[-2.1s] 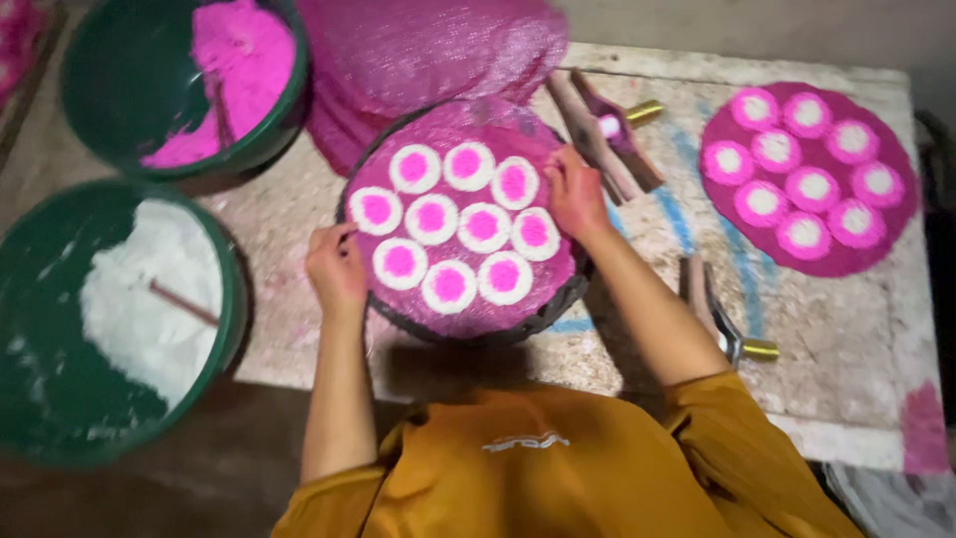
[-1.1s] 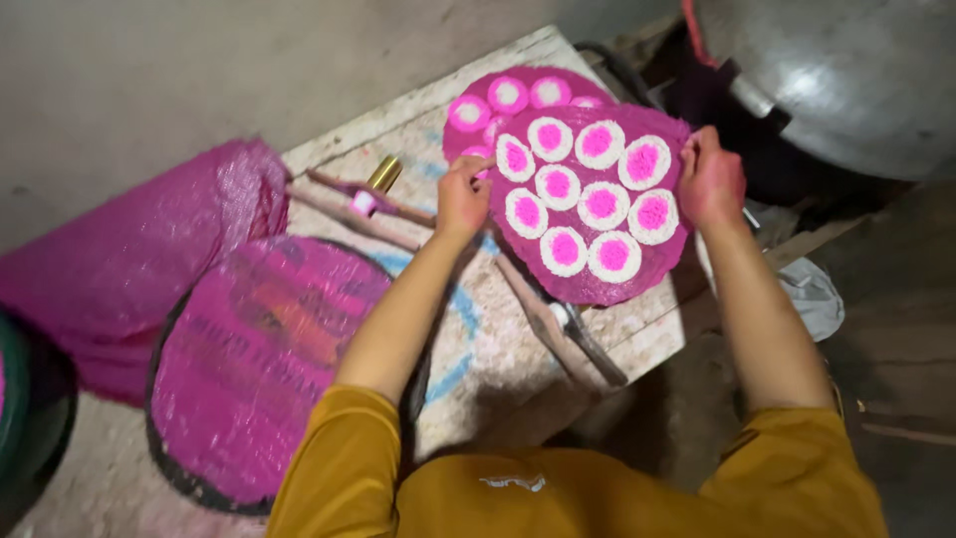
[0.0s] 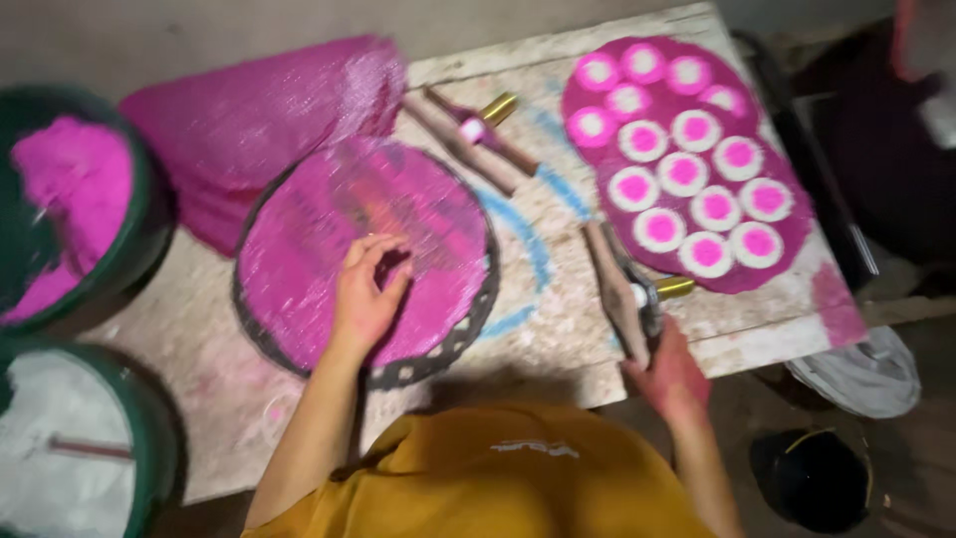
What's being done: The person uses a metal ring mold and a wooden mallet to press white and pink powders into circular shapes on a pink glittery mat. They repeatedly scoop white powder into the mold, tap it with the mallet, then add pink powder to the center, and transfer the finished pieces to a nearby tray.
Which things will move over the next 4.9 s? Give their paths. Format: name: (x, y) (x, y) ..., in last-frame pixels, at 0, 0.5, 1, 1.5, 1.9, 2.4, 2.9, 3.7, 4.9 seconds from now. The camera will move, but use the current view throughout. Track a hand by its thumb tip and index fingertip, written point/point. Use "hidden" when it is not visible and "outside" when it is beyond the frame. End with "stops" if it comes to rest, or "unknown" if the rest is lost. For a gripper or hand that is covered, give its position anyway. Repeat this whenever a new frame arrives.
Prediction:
wooden press with brass nozzle: (627, 296) (628, 285) (477, 280) (482, 296) (469, 304) (610, 332) (600, 303) (454, 298) (227, 362)
round pink mat with faint print: (363, 251) (363, 251) (363, 251) (363, 251) (333, 279) (288, 288) (347, 282) (242, 312) (242, 312)
white ring mold: (282, 414) (282, 414) (282, 414) (282, 414) (282, 414) (282, 414) (282, 414) (297, 419) (262, 368)
left hand: (407, 269)/(402, 242) (272, 413)/(245, 391) (296, 396)/(298, 384) (352, 387)/(350, 360) (336, 371)/(335, 364) (156, 269)/(168, 256) (248, 257)/(234, 256) (270, 422)/(262, 429) (149, 328)/(186, 335)
right hand: (621, 364)/(666, 313) (602, 372)/(616, 341) (452, 367)/(477, 312) (465, 378)/(485, 335) (451, 385)/(473, 339) (551, 360)/(619, 330) (547, 349)/(598, 316) (453, 351)/(462, 300) (306, 339)/(369, 350)

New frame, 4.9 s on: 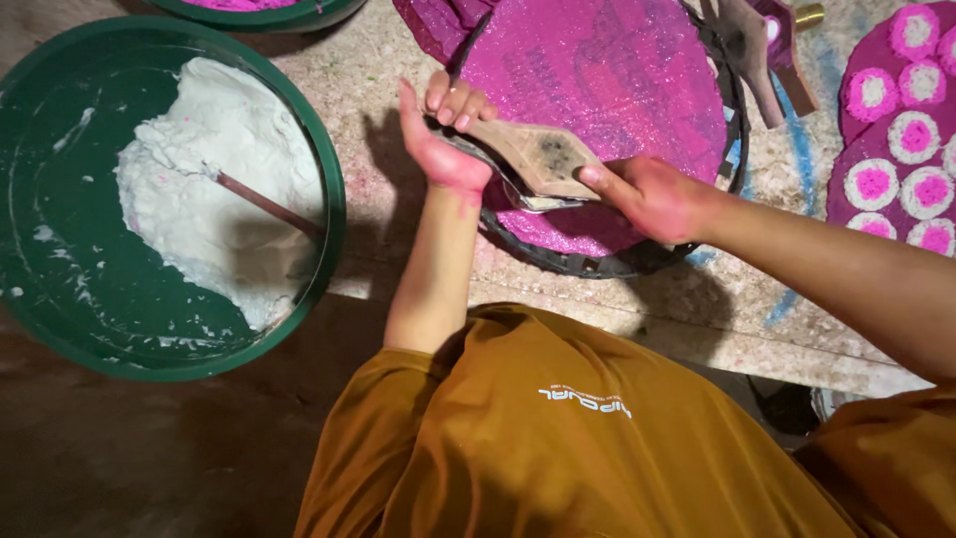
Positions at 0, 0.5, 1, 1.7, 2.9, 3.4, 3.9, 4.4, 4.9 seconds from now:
wooden press with brass nozzle: (545, 160) (550, 139) (584, 139) (767, 129) (826, 227) stops
round pink mat with faint print: (597, 97) (597, 97) (597, 97) (597, 97) (591, 104) (848, 63) (845, 69) (825, 91) (605, 150)
round black woven tray: (600, 117) (600, 117) (600, 117) (600, 117) (587, 120) (828, 81) (832, 88) (816, 106) (613, 161)
white ring mold: (533, 185) (533, 185) (533, 185) (531, 176) (512, 179) (516, 154) (541, 150) (562, 152) (533, 138)
left hand: (400, 83)/(434, 109) (410, 52)/(444, 85) (454, 65)/(482, 91) (539, 209)/(518, 127) (499, 224)/(450, 135) (515, 197)/(473, 122) (544, 189)/(549, 181) (515, 166)/(526, 162) (509, 179)/(508, 171)
right hand: (586, 170)/(609, 209) (586, 153)/(601, 147) (623, 148)/(652, 171) (792, 197)/(725, 195) (649, 239)/(643, 220) (826, 213)/(851, 183) (815, 245)/(839, 219) (780, 257)/(800, 238) (674, 268)/(679, 244)

